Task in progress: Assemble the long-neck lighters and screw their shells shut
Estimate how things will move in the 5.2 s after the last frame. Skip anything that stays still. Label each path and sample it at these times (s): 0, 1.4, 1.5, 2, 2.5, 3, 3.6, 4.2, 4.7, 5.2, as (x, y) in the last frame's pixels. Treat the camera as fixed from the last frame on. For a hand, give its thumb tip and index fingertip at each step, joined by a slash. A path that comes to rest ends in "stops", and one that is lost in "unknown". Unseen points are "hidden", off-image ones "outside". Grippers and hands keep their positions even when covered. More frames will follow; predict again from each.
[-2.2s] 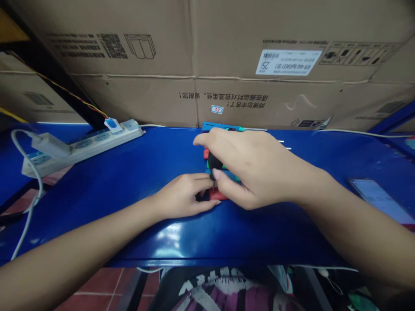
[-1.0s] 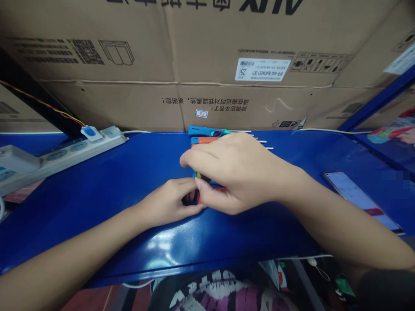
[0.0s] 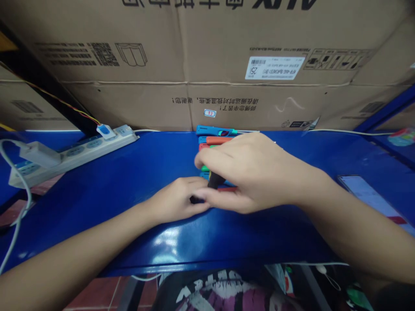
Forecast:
black and yellow screwdriver: (215, 180) (212, 175) (218, 174) (228, 173) (246, 157) (241, 162) (238, 164) (237, 165) (240, 159) (248, 155)
red long-neck lighter: (226, 190) (224, 190) (212, 198) (219, 198) (233, 195) stops
left hand: (211, 203)/(211, 199) (211, 203)/(208, 199) (212, 203)/(208, 199) (213, 205)/(209, 199) (209, 197)/(210, 197) (211, 198)/(204, 199) (216, 196)/(204, 196) (218, 197)/(206, 198) (210, 190)/(200, 198) (171, 156)/(165, 165)
right hand: (204, 182)/(203, 171) (208, 181)/(199, 164) (210, 179)/(204, 166) (219, 175)/(211, 169) (239, 159)/(232, 156) (232, 162)/(225, 158) (230, 164)/(223, 162) (228, 163)/(223, 162) (230, 159)/(228, 156) (237, 155)/(235, 151)

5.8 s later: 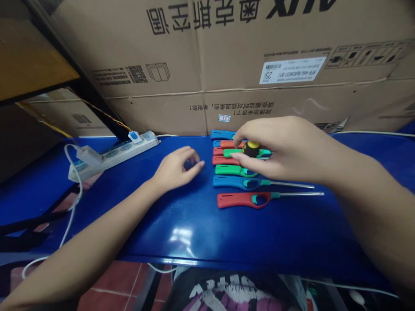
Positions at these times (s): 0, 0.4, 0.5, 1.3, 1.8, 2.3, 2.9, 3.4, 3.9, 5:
black and yellow screwdriver: (251, 150) (237, 153) (235, 154) (234, 155) (208, 152) (215, 153) (216, 156) (219, 156) (218, 151) (219, 151)
blue long-neck lighter: (239, 182) (238, 182) (237, 182) (232, 182) (232, 182) (233, 182) (228, 182) (230, 183) (237, 182) (239, 183)
left hand: (201, 162)/(197, 165) (219, 190)/(223, 179) (220, 191)/(223, 179) (220, 192)/(224, 180) (219, 192)/(222, 182) (220, 191)/(223, 181) stops
right hand: (239, 155)/(242, 151) (222, 155)/(235, 154) (219, 156)/(232, 155) (221, 150)/(231, 154) (198, 150)/(203, 151) (205, 153)/(203, 146) (209, 157)/(207, 152) (211, 157)/(210, 153) (213, 154)/(210, 147) (212, 154)/(211, 149)

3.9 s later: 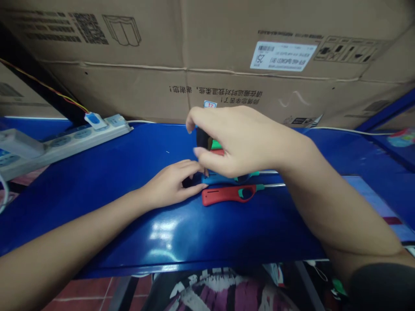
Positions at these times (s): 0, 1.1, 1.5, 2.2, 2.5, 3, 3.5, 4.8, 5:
black and yellow screwdriver: (204, 142) (205, 142) (208, 146) (207, 146) (205, 145) (205, 144) (207, 146) (222, 128) (261, 125)
blue long-neck lighter: (226, 179) (225, 179) (229, 177) (226, 180) (226, 180) (214, 181) (216, 180) (231, 178) (231, 178)
right hand: (197, 146)/(195, 137) (197, 146)/(195, 140) (195, 147)/(197, 142) (196, 151)/(194, 142) (196, 147)/(197, 144) (199, 151)/(195, 142) (200, 152)/(195, 141) (213, 137)/(205, 129) (244, 132)/(247, 133)

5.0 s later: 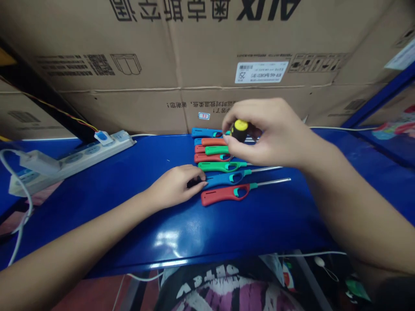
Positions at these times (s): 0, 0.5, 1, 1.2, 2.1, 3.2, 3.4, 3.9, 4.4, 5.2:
black and yellow screwdriver: (239, 133) (258, 140) (255, 142) (257, 142) (262, 138) (207, 129) (199, 131) (202, 137) (198, 144) (201, 146)
blue long-neck lighter: (225, 179) (226, 178) (228, 177) (228, 177) (231, 191) stops
green long-neck lighter: (220, 167) (220, 167) (220, 167) (220, 167) (220, 167) (221, 168) (220, 169) (220, 172) (216, 175) (222, 177)
left hand: (206, 184)/(205, 183) (207, 179)/(201, 181) (208, 179)/(201, 181) (207, 178)/(199, 182) (170, 156)/(165, 160) (203, 175)/(204, 165) (203, 176)/(204, 169) (204, 180)/(206, 170) (204, 181)/(207, 171) (204, 184)/(208, 173)
right hand: (227, 139)/(230, 140) (248, 135)/(265, 144) (245, 138)/(261, 146) (245, 138)/(262, 146) (249, 134)/(260, 142) (196, 122)/(200, 125) (189, 125)/(192, 128) (186, 133)/(200, 137) (192, 146)/(190, 145) (195, 146)/(191, 140)

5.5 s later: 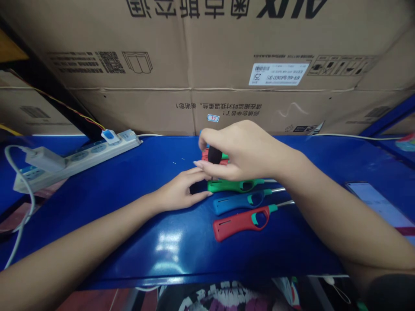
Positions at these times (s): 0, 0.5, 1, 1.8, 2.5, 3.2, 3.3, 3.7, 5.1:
black and yellow screwdriver: (215, 156) (216, 158) (220, 159) (212, 156) (212, 156) (216, 158) (217, 161) (215, 158) (226, 159)
green long-neck lighter: (231, 186) (232, 185) (230, 187) (222, 187) (222, 187) (222, 187) (225, 188) (222, 187) (233, 185)
right hand: (206, 158)/(201, 148) (206, 161)/(203, 151) (210, 162)/(211, 159) (209, 163)/(203, 153) (208, 161)/(199, 149) (208, 161)/(208, 155) (208, 162)/(208, 156) (210, 161)/(204, 153) (211, 161)/(211, 154)

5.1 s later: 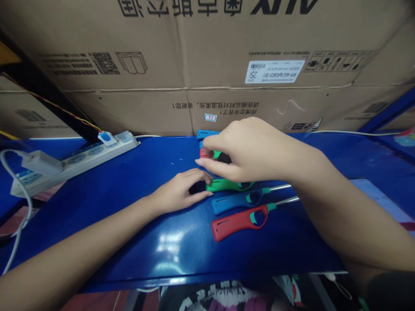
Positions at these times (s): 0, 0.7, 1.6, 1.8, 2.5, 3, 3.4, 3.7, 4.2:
black and yellow screwdriver: (222, 159) (263, 130) (274, 146) (275, 146) (274, 147) (274, 145) (275, 146) (275, 147) (279, 144)
red long-neck lighter: hidden (222, 162) (222, 162) (222, 162) (222, 162) (222, 162) (222, 162) (222, 162) (229, 167)
left hand: (212, 195)/(211, 187) (212, 192)/(211, 186) (217, 183)/(206, 183) (213, 184)/(206, 185) (174, 157)/(173, 159) (182, 160)/(184, 158) (180, 159)/(179, 161) (187, 159)/(187, 157) (216, 172)/(214, 166)
right hand: (207, 161)/(208, 154) (245, 132)/(255, 139) (258, 144)/(273, 152) (259, 144)/(273, 152) (259, 144)/(272, 152) (258, 145)/(271, 152) (259, 145)/(273, 152) (259, 145)/(272, 152) (263, 141)/(271, 149)

